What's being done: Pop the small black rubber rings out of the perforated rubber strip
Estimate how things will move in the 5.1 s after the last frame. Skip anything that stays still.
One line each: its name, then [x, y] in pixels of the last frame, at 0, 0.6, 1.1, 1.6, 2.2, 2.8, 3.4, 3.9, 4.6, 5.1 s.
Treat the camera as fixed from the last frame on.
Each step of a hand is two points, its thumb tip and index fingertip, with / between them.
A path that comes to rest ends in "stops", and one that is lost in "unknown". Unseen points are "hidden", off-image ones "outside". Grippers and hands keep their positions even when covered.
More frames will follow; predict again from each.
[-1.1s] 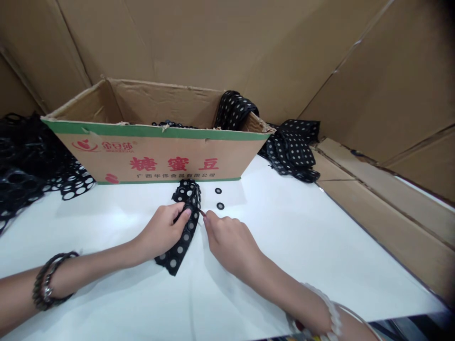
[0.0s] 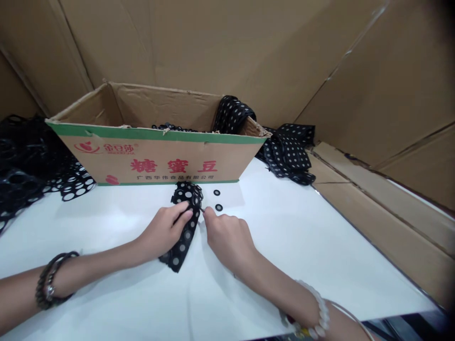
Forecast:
black perforated rubber strip: [184, 225] [187, 230] [188, 222] [189, 227] [186, 223] [186, 225] [188, 224] [188, 227] [191, 230] [193, 220]
small pointed metal tool: [203, 211] [223, 194] [201, 216] hidden hidden [210, 200] [206, 214] [203, 220] [206, 211] [208, 205]
left hand: [191, 212]/[182, 224] [197, 221]/[190, 228] [199, 218]/[193, 227] [192, 221]/[182, 233] [192, 218]/[178, 228] [195, 223]/[182, 234] [195, 214]/[189, 227] [193, 218]/[180, 231] [196, 226]/[193, 237] [197, 216]/[191, 230]
right hand: [218, 225]/[211, 221] [226, 199]/[227, 205] [213, 224]/[212, 226] [211, 228]/[202, 224] [211, 227]/[204, 226] [218, 204]/[216, 208] [211, 218]/[216, 227] [216, 231]/[211, 233] [207, 228]/[203, 224] [215, 215]/[211, 209]

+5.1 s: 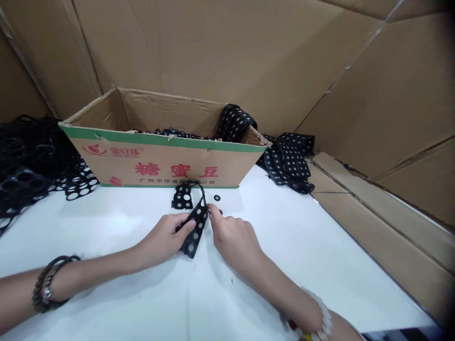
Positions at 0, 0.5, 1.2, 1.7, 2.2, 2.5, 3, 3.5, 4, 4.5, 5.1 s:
black perforated rubber strip: [193, 224] [193, 214] [192, 223] [191, 222] [191, 221] [192, 226] [192, 218] [197, 220] [196, 220] [198, 216] [195, 216]
small pointed metal tool: [208, 209] [216, 199] [202, 216] [204, 213] [205, 220] [214, 213] [228, 202] [206, 221] [219, 210] [232, 200] [203, 225]
left hand: [198, 220]/[192, 234] [194, 214]/[185, 229] [194, 216]/[188, 232] [192, 219]/[184, 233] [192, 217]/[184, 233] [194, 227]/[186, 241] [194, 215]/[183, 229] [201, 222]/[199, 231] [196, 226]/[186, 240] [194, 219]/[184, 231] [196, 222]/[188, 236]
right hand: [215, 219]/[211, 213] [231, 202]/[225, 198] [214, 228]/[210, 227] [219, 221]/[214, 221] [210, 225]/[212, 234] [212, 239]/[204, 236] [231, 210]/[230, 217] [214, 230]/[214, 233] [217, 242]/[208, 238] [236, 216]/[233, 219] [212, 234]/[212, 242]

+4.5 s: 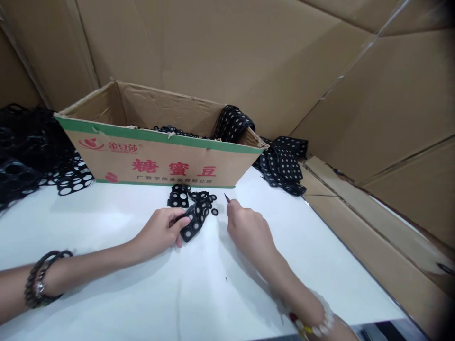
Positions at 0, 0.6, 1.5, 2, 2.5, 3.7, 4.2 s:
small pointed metal tool: [228, 200] [199, 224] [195, 221] [198, 218] hidden [197, 226] hidden
left hand: [191, 218]/[180, 230] [193, 221]/[184, 234] [187, 221]/[179, 233] [192, 218]/[188, 227] [191, 224]/[179, 231] [192, 221]/[178, 230] [186, 232]/[176, 241]
right hand: [232, 216]/[229, 219] [207, 234]/[207, 241] [208, 231]/[202, 232] [206, 225]/[205, 231] [212, 241]/[204, 241] [208, 237]/[207, 245] [201, 245]/[196, 248]

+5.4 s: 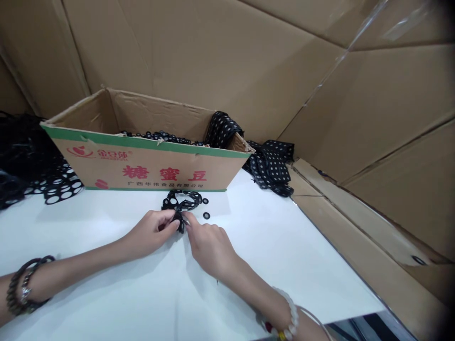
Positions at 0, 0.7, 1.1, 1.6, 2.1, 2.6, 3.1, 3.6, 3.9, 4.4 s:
black perforated rubber strip: [179, 212] [178, 208] [178, 208] [173, 215] [178, 215] [177, 245] [171, 246] [171, 244] [170, 243] [173, 237]
small pointed metal tool: [186, 221] [194, 218] [195, 220] [229, 199] [206, 217] [199, 230] [197, 225] [197, 222] [196, 222] [205, 212]
left hand: [180, 221]/[168, 231] [176, 219]/[167, 232] [174, 221]/[164, 232] [173, 215]/[163, 230] [185, 229]/[174, 243] [193, 254]/[189, 258] [180, 221]/[196, 246] [179, 228]/[182, 250] [179, 222]/[178, 252] [192, 226]/[189, 237]
right hand: [190, 227]/[186, 215] [191, 219]/[180, 211] [188, 220]/[177, 211] [226, 203]/[217, 198] [198, 216]/[198, 228] [196, 237]/[209, 250] [194, 230]/[206, 242] [194, 226]/[207, 240] [192, 226]/[204, 240] [204, 218]/[202, 224]

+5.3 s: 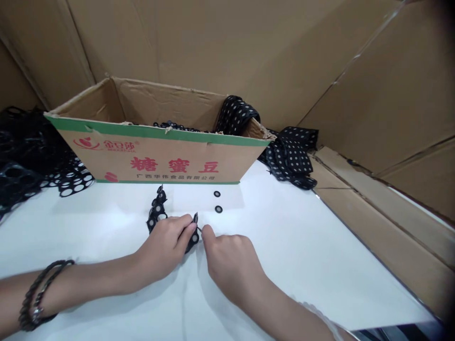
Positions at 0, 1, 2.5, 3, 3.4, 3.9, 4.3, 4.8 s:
small pointed metal tool: [200, 229] [197, 217] [202, 222] [202, 228] [199, 230] [206, 230] [202, 238] hidden
right hand: [221, 249]/[207, 241] [211, 234]/[197, 208] [208, 225]/[209, 237] [207, 232]/[210, 249] [204, 234]/[211, 251] [213, 235]/[224, 253] [212, 243]/[219, 259] [216, 249]/[207, 251]

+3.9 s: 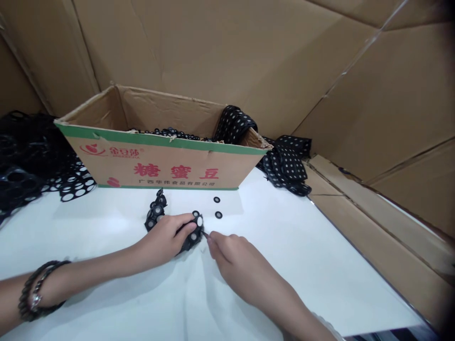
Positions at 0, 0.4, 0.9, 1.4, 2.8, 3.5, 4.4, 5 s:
black perforated rubber strip: [178, 229] [178, 228] [176, 229] [176, 230] [174, 226] [175, 221] [177, 222] [185, 256]
small pointed metal tool: [206, 236] [203, 244] hidden hidden [200, 224] [203, 216] [204, 215] [219, 214]
left hand: [195, 223]/[185, 237] [193, 225]/[186, 237] [193, 225]/[186, 236] [193, 228]/[187, 244] [191, 222]/[185, 235] [193, 218]/[187, 230] [193, 217]/[187, 227] [201, 252]/[195, 250]
right hand: [213, 241]/[224, 259] [212, 250]/[219, 265] [217, 256]/[207, 258] [210, 253]/[199, 253] [205, 228]/[200, 230] [207, 221]/[196, 215] [210, 219]/[198, 205] [225, 218]/[215, 205]

